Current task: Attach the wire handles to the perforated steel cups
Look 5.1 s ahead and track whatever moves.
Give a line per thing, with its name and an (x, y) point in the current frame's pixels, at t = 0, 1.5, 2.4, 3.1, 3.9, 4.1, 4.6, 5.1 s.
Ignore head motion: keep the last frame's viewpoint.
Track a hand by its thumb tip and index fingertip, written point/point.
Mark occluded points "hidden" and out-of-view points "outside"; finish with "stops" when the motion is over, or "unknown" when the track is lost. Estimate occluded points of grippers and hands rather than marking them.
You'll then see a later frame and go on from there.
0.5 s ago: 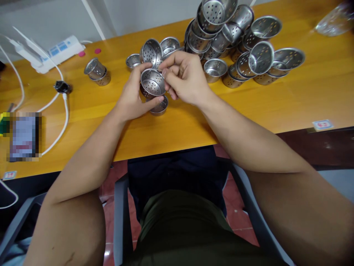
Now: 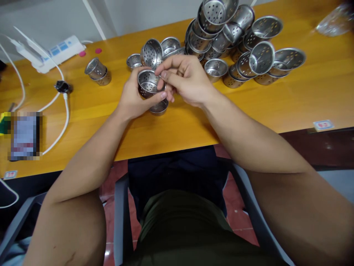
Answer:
perforated steel cup: (149, 83) (147, 84) (147, 84) (147, 83) (129, 79) (126, 78) stops
perforated steel cup: (160, 108) (160, 108) (160, 108) (160, 108) (160, 108) (160, 108) (160, 108) (151, 90)
thin curved wire handle: (154, 75) (151, 83) (151, 84) (151, 84) hidden hidden hidden hidden
left hand: (167, 91)/(150, 72) (162, 93)/(153, 71) (161, 96)/(151, 71) (162, 92)/(151, 70) unknown
right hand: (149, 75)/(160, 77) (143, 94)/(159, 87) (145, 94)/(158, 90) (145, 94)/(159, 85) (152, 90)/(152, 81) (153, 94)/(152, 90) (154, 94)/(153, 88) (152, 89)/(153, 79)

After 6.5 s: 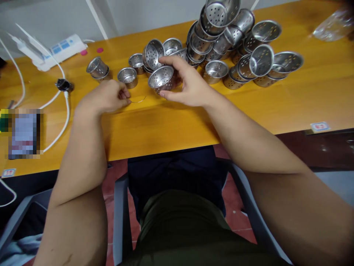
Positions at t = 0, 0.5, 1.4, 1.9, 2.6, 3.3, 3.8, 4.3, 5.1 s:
perforated steel cup: (161, 80) (162, 81) (161, 82) (162, 80) (150, 75) (129, 67) (142, 75) (140, 73) (139, 72)
thin curved wire handle: (138, 101) (145, 97) (146, 107) (148, 106) (144, 107) (140, 110) (172, 105) (168, 89) (163, 72)
left hand: (126, 101)/(128, 100) (140, 107)/(137, 112) (142, 117)/(138, 116) (144, 113)/(144, 114) (159, 90)/(150, 63) (144, 66)/(129, 51) (164, 84)/(149, 63) (163, 87)/(149, 65) (159, 74)/(140, 56)
right hand: (157, 97)/(152, 63) (156, 99)/(148, 64) (155, 97)/(150, 64) (156, 95)/(154, 61) (149, 89)/(150, 60) (154, 109)/(146, 108) (182, 110)/(181, 112) (172, 103)/(173, 103) (155, 78)/(162, 79)

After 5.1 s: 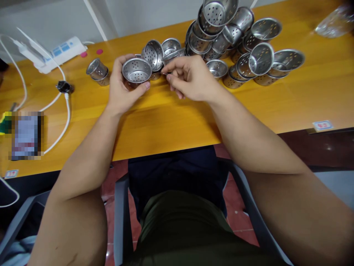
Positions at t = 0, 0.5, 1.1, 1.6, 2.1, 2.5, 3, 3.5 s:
perforated steel cup: (137, 73) (141, 77) (151, 82) (153, 84) (155, 85) (153, 86) (153, 87) (150, 87)
thin curved wire handle: (161, 72) (165, 61) (159, 70) (161, 71) (161, 70) (159, 74) (157, 80) (155, 87)
left hand: (156, 75)/(139, 57) (142, 102)/(135, 63) (148, 115)/(146, 72) (158, 103)/(153, 74) (151, 114)/(153, 74) (163, 113)/(153, 72) (160, 111)/(154, 78) (157, 109)/(154, 78)
right hand: (154, 79)/(160, 80) (158, 68)/(165, 66) (154, 78)/(158, 77) (154, 79)/(161, 79) (153, 74)/(162, 76) (154, 81)/(159, 80) (153, 80)/(156, 84) (147, 97)/(161, 89)

